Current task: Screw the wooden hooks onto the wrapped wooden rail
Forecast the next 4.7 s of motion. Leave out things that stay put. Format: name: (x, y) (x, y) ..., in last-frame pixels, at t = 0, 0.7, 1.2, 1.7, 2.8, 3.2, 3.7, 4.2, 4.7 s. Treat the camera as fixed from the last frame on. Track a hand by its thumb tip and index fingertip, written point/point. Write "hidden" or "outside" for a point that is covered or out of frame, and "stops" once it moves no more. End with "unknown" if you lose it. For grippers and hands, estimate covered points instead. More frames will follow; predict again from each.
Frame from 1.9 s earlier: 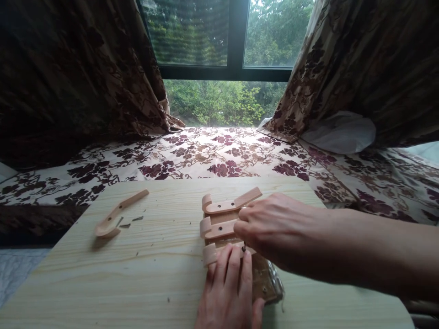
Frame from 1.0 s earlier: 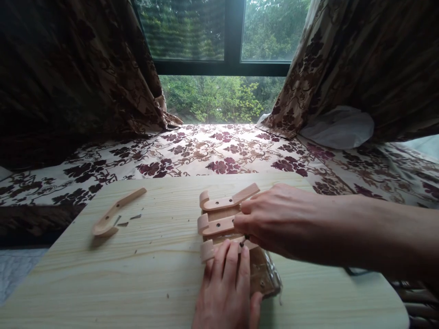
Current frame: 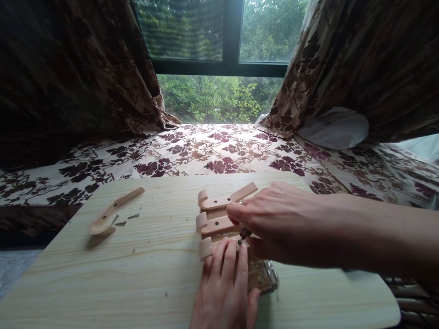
right hand: (253, 235)/(250, 235) (250, 231)/(249, 238) (246, 230)/(259, 236) (245, 227)/(256, 237) (254, 231)/(258, 241) (258, 235)/(257, 245) (252, 232)/(260, 241) (250, 231)/(257, 242) (255, 236)/(260, 249)

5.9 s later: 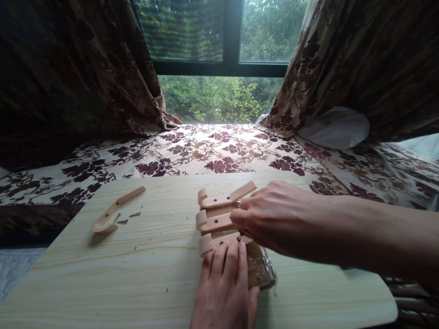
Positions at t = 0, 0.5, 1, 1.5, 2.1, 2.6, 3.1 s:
right hand: (251, 229)/(255, 235) (246, 224)/(255, 227) (247, 227)/(254, 234) (252, 233)/(256, 243) (249, 232)/(251, 243) (250, 231)/(245, 242) (255, 229)/(256, 233)

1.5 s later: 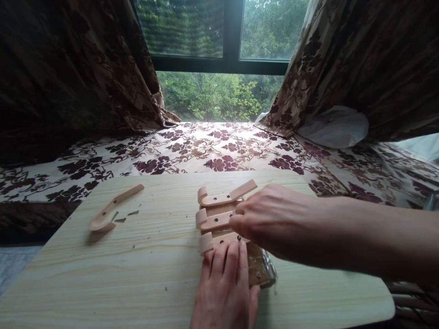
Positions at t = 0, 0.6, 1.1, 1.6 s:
right hand: (253, 231)/(257, 241) (250, 231)/(252, 242) (251, 229)/(245, 241) (255, 228)/(256, 231)

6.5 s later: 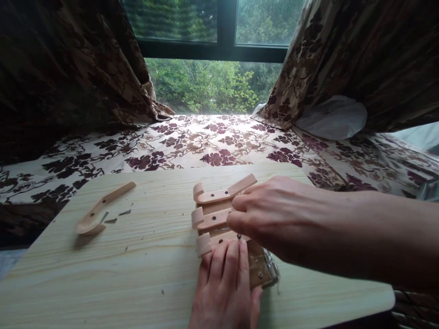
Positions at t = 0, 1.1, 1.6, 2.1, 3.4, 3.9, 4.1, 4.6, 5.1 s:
small black-handled screwdriver: hidden hidden (242, 222) (243, 229) (272, 214) (281, 227) (283, 225) (287, 229) (254, 218)
left hand: (256, 282)/(245, 247) (257, 283)/(245, 245) (256, 283)/(244, 246) (255, 281)/(245, 245) (255, 289)/(242, 250) (245, 281)/(253, 262) (245, 281)/(253, 263) (249, 282)/(243, 246) (251, 284)/(242, 247)

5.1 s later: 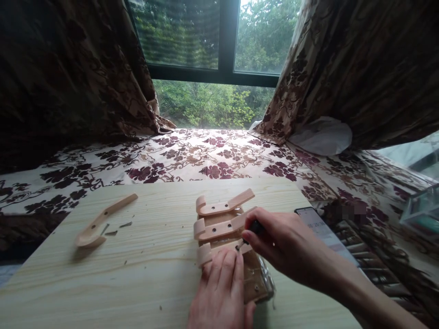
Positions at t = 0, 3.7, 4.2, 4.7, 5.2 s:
right hand: (248, 233)/(251, 236) (238, 224)/(250, 229) (241, 243)/(252, 248) (242, 241)/(243, 247) (244, 248)/(250, 254)

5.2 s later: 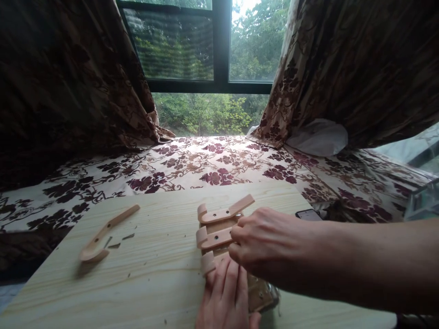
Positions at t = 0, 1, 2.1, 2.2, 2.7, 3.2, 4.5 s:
right hand: (246, 254)/(251, 260) (248, 241)/(255, 244) (253, 246)/(255, 256) (254, 239)/(258, 249) (254, 240)/(254, 250) (253, 246)/(255, 256) (255, 250)/(256, 264)

